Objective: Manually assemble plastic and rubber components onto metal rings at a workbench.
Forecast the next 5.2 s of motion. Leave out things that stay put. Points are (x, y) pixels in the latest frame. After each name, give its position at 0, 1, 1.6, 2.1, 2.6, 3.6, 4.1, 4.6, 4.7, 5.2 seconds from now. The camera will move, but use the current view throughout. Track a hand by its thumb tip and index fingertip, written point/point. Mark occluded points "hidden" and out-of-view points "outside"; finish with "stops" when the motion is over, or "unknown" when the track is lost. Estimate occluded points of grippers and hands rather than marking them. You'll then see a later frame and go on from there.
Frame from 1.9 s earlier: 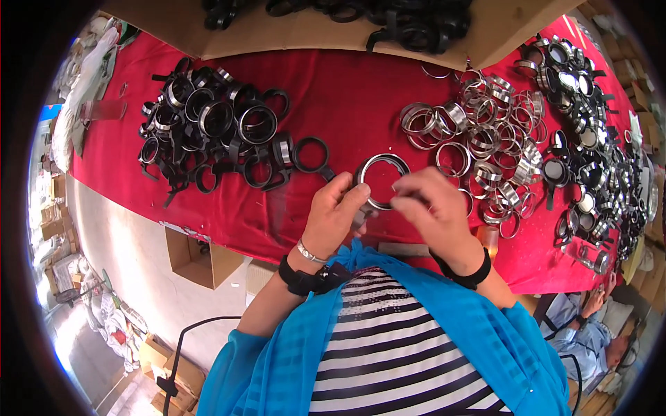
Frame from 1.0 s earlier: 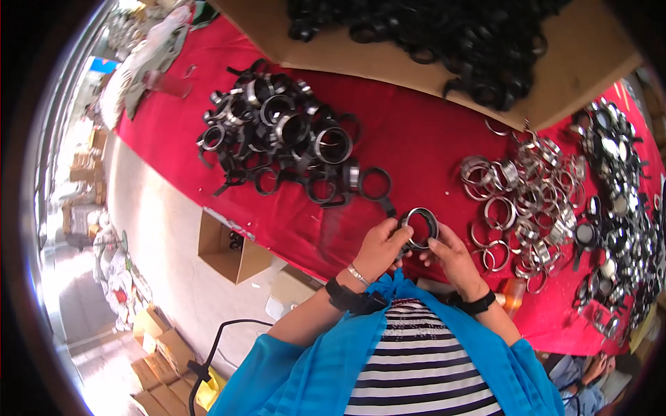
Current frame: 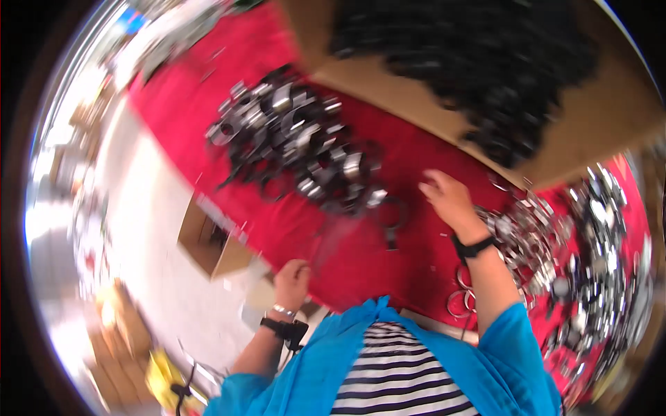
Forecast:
small open cardboard box of rings: (214, 239) (214, 239) (214, 239) (214, 239) (214, 239) (214, 239) (218, 223) (200, 223) stops
left hand: (308, 269)/(307, 264) (276, 295)/(280, 287) (246, 302)/(249, 297) (223, 288)/(226, 290) (224, 265)/(227, 268) (258, 282)/(263, 283) (243, 260)/(245, 259) (238, 254)/(239, 255) (250, 273)/(256, 272) (227, 244)/(232, 232)
right hand: (426, 189)/(428, 176) (359, 324)/(357, 317) (343, 320)/(341, 313) (321, 323)/(323, 320) (308, 308)/(310, 307) (319, 268)/(325, 257) (324, 266)/(331, 256) (305, 296)/(311, 289) (292, 297)/(296, 291) (313, 292)/(324, 287)

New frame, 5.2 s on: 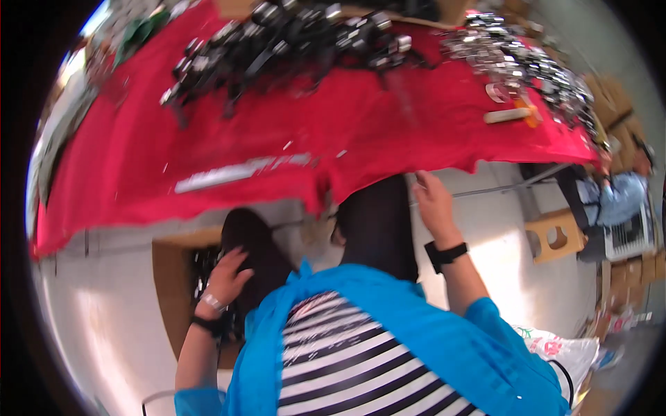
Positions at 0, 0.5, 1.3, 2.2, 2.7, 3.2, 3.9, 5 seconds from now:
orange-headed mallet: (516, 114) (516, 114) (517, 120) (517, 124) (539, 118) (318, 141) (358, 113) (317, 162)
black handled ring with metal band: (227, 87) (227, 87) (227, 87) (227, 87) (227, 87) (225, 92) (156, 144) (156, 144)
black handled ring with metal band: (208, 60) (208, 60) (208, 60) (208, 60) (208, 60) (208, 60) (241, 113) (242, 158)
left hand: (249, 273)/(245, 253) (205, 228)/(204, 222) (259, 349)/(259, 342) (275, 392)/(276, 387) (231, 354)/(231, 356) (233, 130)/(230, 119) (209, 145)/(208, 137) (238, 197)/(249, 203)
right hand: (414, 190)/(414, 179) (462, 149)/(459, 145) (501, 115)/(518, 118) (511, 121)/(520, 120) (535, 155)/(530, 150) (355, 186)/(350, 170) (377, 160)/(366, 154) (347, 214)/(341, 194)

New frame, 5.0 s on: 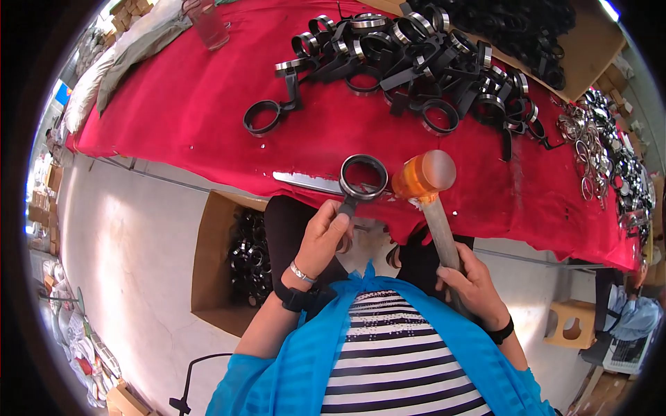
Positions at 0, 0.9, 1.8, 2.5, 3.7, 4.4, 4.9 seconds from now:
orange-headed mallet: (435, 212) (433, 159) (367, 167) (427, 224) (384, 148) (435, 215) (445, 197)
left hand: (342, 211)/(350, 218) (352, 211)/(354, 221) (354, 210)/(354, 222) (353, 205)/(354, 217) (353, 209)/(354, 220) (353, 207)/(354, 220) (344, 225)/(336, 211)
right hand: (442, 271)/(440, 245) (439, 227)/(440, 194) (408, 222)/(409, 193) (449, 268)/(446, 243) (420, 204)/(425, 202) (449, 262)/(446, 257) (452, 247)/(439, 249)

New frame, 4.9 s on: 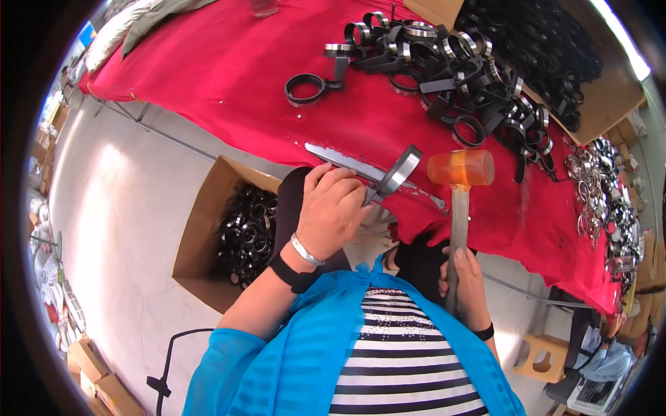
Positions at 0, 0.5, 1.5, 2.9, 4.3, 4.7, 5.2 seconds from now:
orange-headed mallet: (460, 203) (459, 205) (444, 201) (447, 132) (422, 206) (411, 140) (410, 136)
black handled ring with metal band: (305, 89) (305, 89) (380, 147) (380, 163) (374, 159) (380, 161) (382, 165)
black handled ring with metal band: (400, 171) (260, 198) hidden hidden hidden hidden hidden
left hand: (366, 209)/(362, 194) (262, 230)/(253, 218) (344, 181)/(351, 175) (362, 194)/(360, 207) (360, 191)/(358, 205) (364, 192)/(361, 206) (364, 198)/(360, 211)
right hand: (460, 250)/(445, 251) (454, 251)/(444, 251) (444, 252)/(438, 243) (440, 208)/(438, 176) (438, 260)/(454, 237) (436, 207)/(449, 192) (438, 209)/(448, 193)

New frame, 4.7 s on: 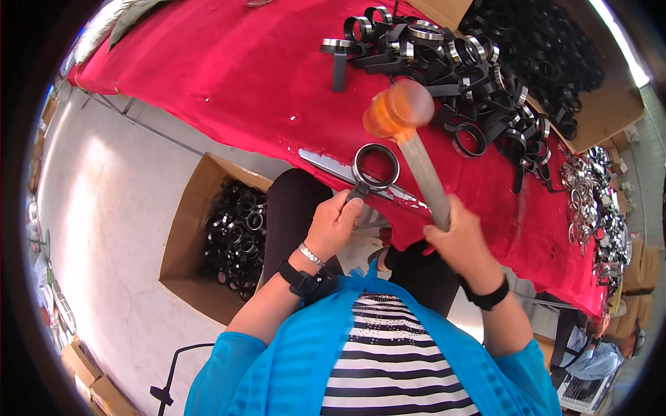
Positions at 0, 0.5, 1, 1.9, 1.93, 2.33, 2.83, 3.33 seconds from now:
orange-headed mallet: (411, 149) (410, 143) (423, 125) (439, 192) (440, 185) (404, 152) (426, 193) (426, 204)
black handled ring with metal band: (376, 166) (377, 171) (375, 168) (374, 166) (373, 166) (363, 170) hidden hidden
black handled ring with metal band: (337, 46) (337, 46) (337, 46) (337, 46) (337, 46) (337, 46) (337, 46) (356, 76)
left hand: (359, 200)/(355, 214) (359, 206)/(354, 219) (360, 200)/(353, 212) (355, 199)/(351, 212) (355, 198)/(352, 212) (341, 203)/(338, 215) (304, 88)/(300, 94) (335, 113)/(332, 117)
right hand: (435, 219)/(448, 204) (436, 221)/(446, 204) (441, 229)/(452, 205) (440, 260)/(452, 250) (435, 258)/(447, 247) (436, 225)/(444, 211) (425, 266)/(436, 251) (422, 273)/(428, 259)

